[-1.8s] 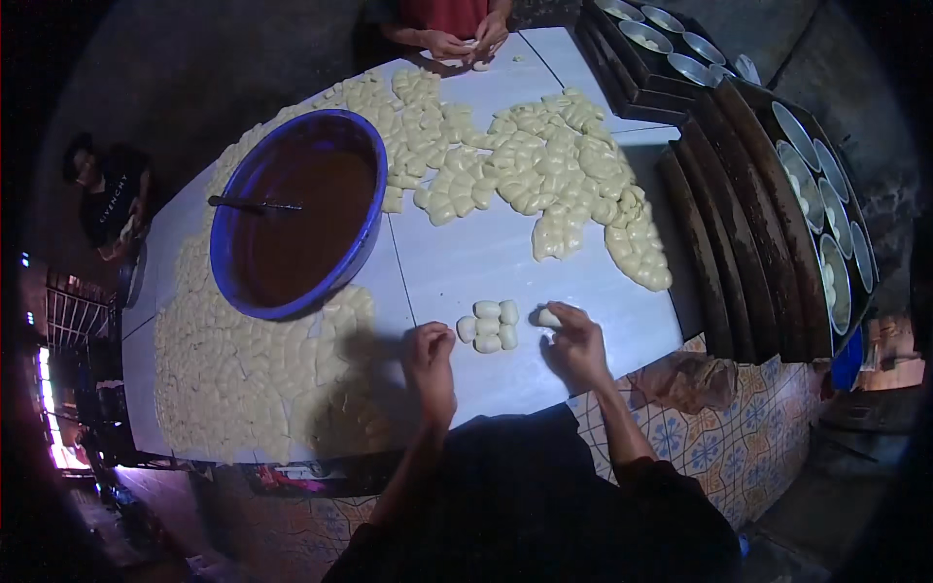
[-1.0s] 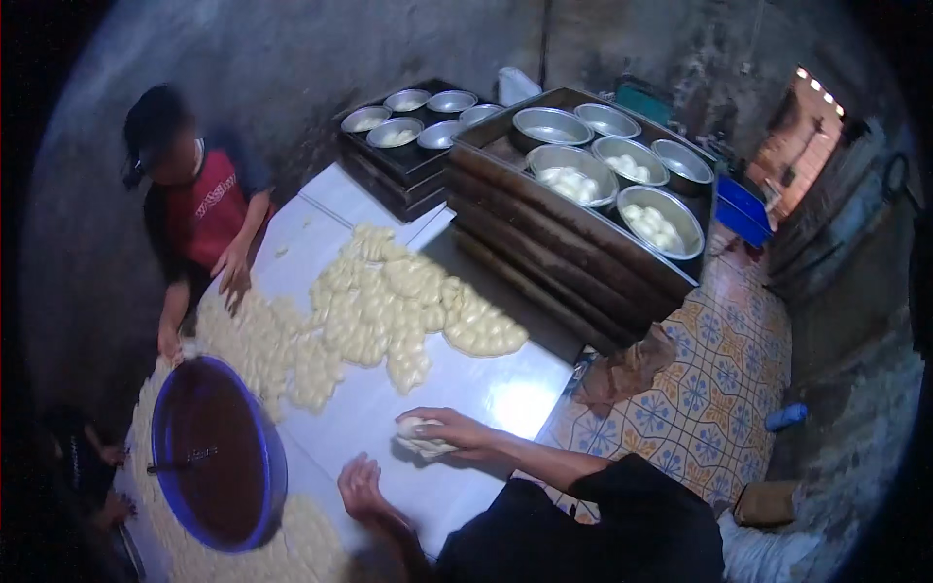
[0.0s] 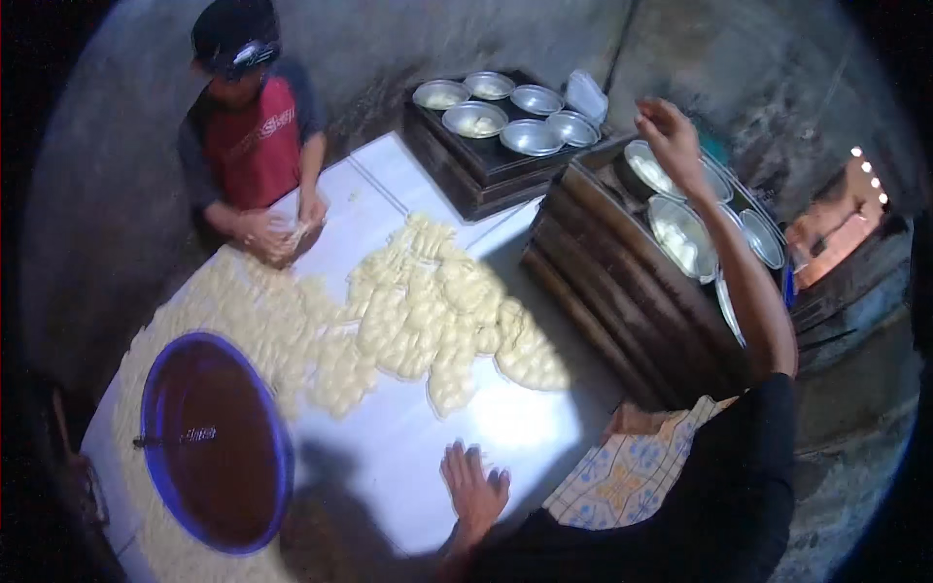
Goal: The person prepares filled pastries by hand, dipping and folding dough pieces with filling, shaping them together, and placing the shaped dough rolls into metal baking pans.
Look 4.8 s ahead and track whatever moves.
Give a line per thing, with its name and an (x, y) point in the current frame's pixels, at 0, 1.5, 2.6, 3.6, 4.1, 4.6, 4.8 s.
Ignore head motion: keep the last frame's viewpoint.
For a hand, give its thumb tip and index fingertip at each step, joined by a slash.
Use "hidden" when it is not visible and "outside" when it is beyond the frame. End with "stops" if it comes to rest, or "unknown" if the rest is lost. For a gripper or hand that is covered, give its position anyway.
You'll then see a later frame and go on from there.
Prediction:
dough piece: hidden (441, 376) (426, 519) (397, 441) stops
dough piece: hidden hidden hidden (465, 498) (393, 563) (407, 527) (405, 532)
dough piece: hidden hidden hidden hidden (543, 434) (428, 466) (428, 466)
left hand: (504, 473)/(475, 449) (443, 504)/(415, 488) (447, 530)/(418, 507) (426, 538)/(362, 517) (396, 560)/(406, 551) (406, 544)/(386, 520) (409, 537)/(399, 527)
right hand: (635, 126)/(637, 113) (451, 380)/(455, 372) (423, 543)/(417, 538) (450, 513)/(437, 506) (503, 454)/(514, 411) (409, 533)/(391, 516) (409, 536)/(384, 516)

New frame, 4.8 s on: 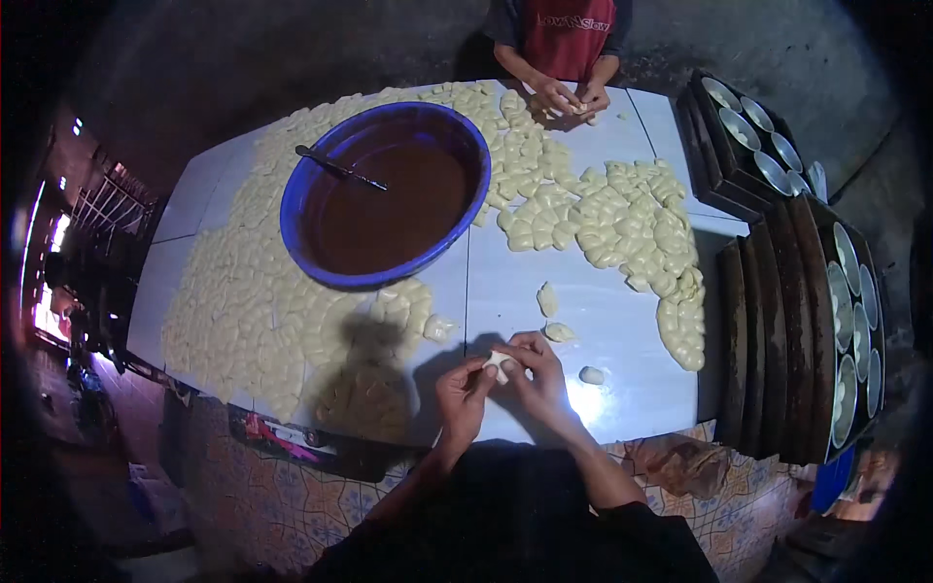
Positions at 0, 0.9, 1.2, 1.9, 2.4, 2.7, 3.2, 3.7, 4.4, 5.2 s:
dough piece: (489, 377) (489, 377) (489, 377) (497, 378) (503, 379) (507, 379) (515, 379) (515, 366) (433, 238) (534, 379)
dough piece: (500, 364) (439, 229) (499, 323) (551, 395) (597, 376) (585, 374) hidden hidden hidden hidden
left hand: (496, 373)/(496, 359) (432, 202)/(431, 236) (458, 296)/(492, 302) (543, 383)/(529, 358) (518, 382)/(516, 351) (481, 372)/(489, 368) (488, 359)/(501, 338) (499, 365)/(508, 356) (436, 214)/(432, 232) (525, 372)/(524, 371)
right hand: (504, 368)/(503, 334) (524, 342)/(536, 303) (518, 337)/(510, 325) (550, 389)/(548, 367) (597, 374)/(592, 353) (581, 382)/(585, 360) (521, 378)/(520, 359) (511, 358)/(499, 333) (512, 338)/(516, 305) (525, 377)/(524, 362)

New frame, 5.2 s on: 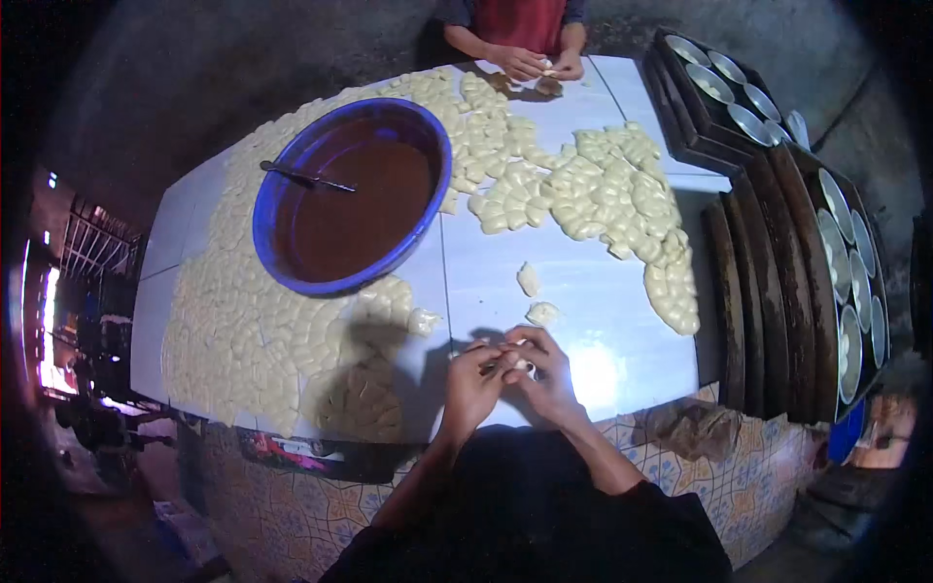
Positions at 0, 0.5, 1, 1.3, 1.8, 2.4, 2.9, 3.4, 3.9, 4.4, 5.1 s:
dough piece: (520, 364) (539, 385) (552, 375) (552, 375) (552, 375) hidden hidden hidden hidden hidden hidden
dough piece: (526, 278) (526, 278) (526, 278) (526, 278) (526, 278) (526, 278) (526, 278) (526, 278) (526, 278) (538, 277) (502, 350)
dough piece: (541, 312) (541, 312) (541, 312) (515, 319) (498, 356) (392, 246) (477, 320) (528, 371) (562, 380) (547, 375) (547, 375)
left hand: (512, 357)/(511, 356) (516, 378)/(519, 365) (479, 362)/(483, 358) (473, 355)/(476, 343) (476, 349)/(484, 343) (393, 194)/(397, 226) (435, 301)/(467, 300) (521, 366)/(520, 364) (545, 390)/(529, 333) (477, 358)/(482, 353) (484, 344)/(492, 338)
right hand: (512, 362)/(509, 347) (539, 369)/(527, 358) (551, 340)/(549, 332) (513, 325)/(515, 320) (484, 351)/(471, 334) (480, 364)/(488, 301) (496, 331)/(487, 318) (532, 373)/(528, 362) (563, 389)/(558, 372) (533, 302)/(529, 276) (493, 343)/(479, 324)

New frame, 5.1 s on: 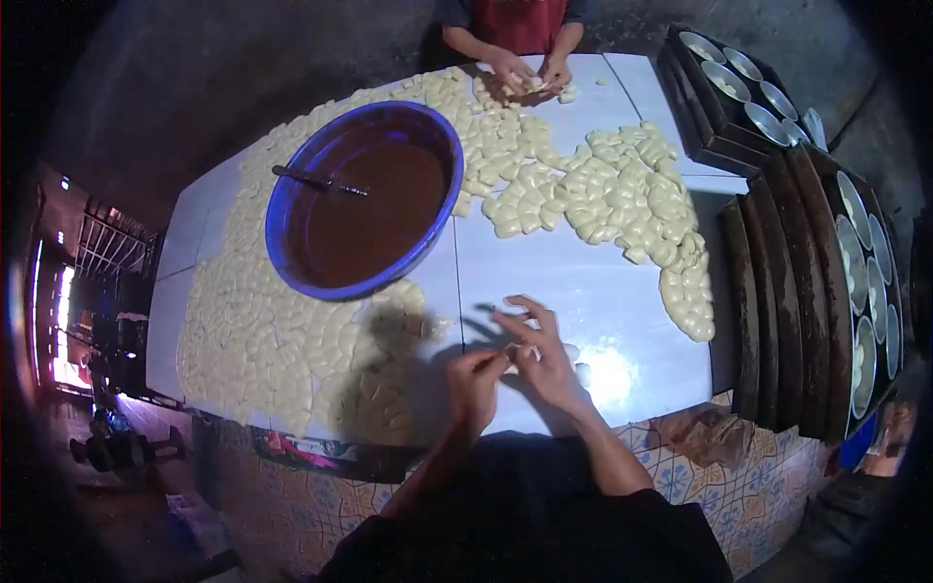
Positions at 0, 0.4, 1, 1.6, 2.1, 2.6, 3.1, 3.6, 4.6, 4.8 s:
dough piece: (515, 359) (463, 250) (486, 321) (519, 375) (543, 415) (583, 368) (583, 376) stops
dough piece: (436, 328) (436, 328) (436, 328) (436, 328) (436, 328) (436, 328) (436, 350) (435, 352) (509, 327) (420, 220)
dough piece: hidden hidden hidden hidden hidden hidden hidden (688, 329) (648, 343) (648, 343)
left hand: (497, 351)/(505, 345) (381, 238)/(445, 234) (425, 290)/(470, 298) (512, 369)/(516, 369) (531, 409)/(524, 355) (466, 365)/(471, 359) (419, 369)/(416, 360) (428, 348)/(442, 338) (416, 329)/(497, 311) (379, 204)/(417, 205)
right hand: (505, 352)/(492, 332) (518, 346)/(522, 291) (508, 332)/(490, 321) (520, 378)/(517, 360) (547, 404)/(542, 374) (589, 363)/(594, 343) (442, 364)/(440, 337) (683, 344)/(681, 329) (503, 347)/(486, 310) (527, 336)/(514, 290)

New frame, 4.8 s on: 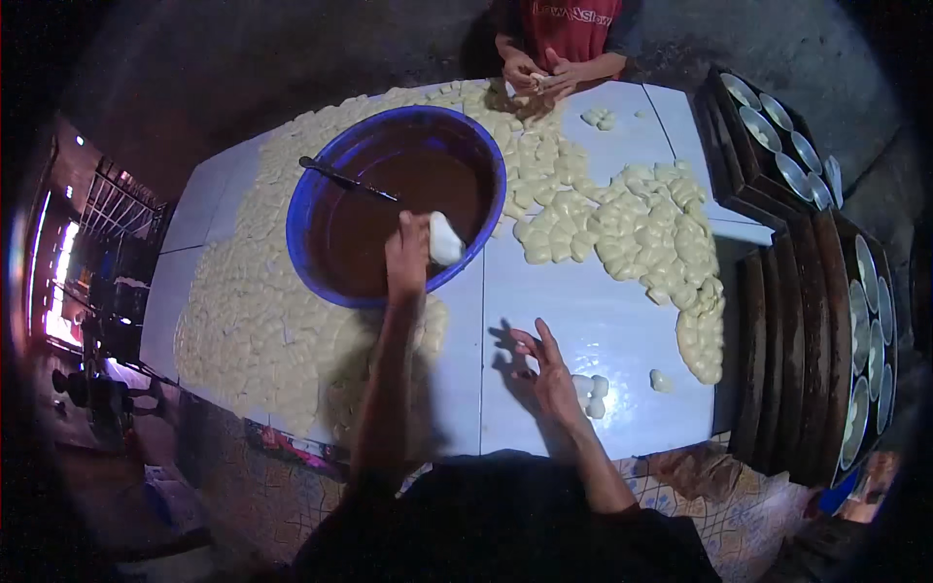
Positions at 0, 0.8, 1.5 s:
dough piece: (445, 240) (505, 362) (536, 412)
left hand: (402, 220)/(439, 222) (501, 373)/(501, 352) (528, 416)/(526, 409)
right hand: (548, 371)/(533, 320) (522, 386)/(517, 368) (530, 413)/(528, 379)

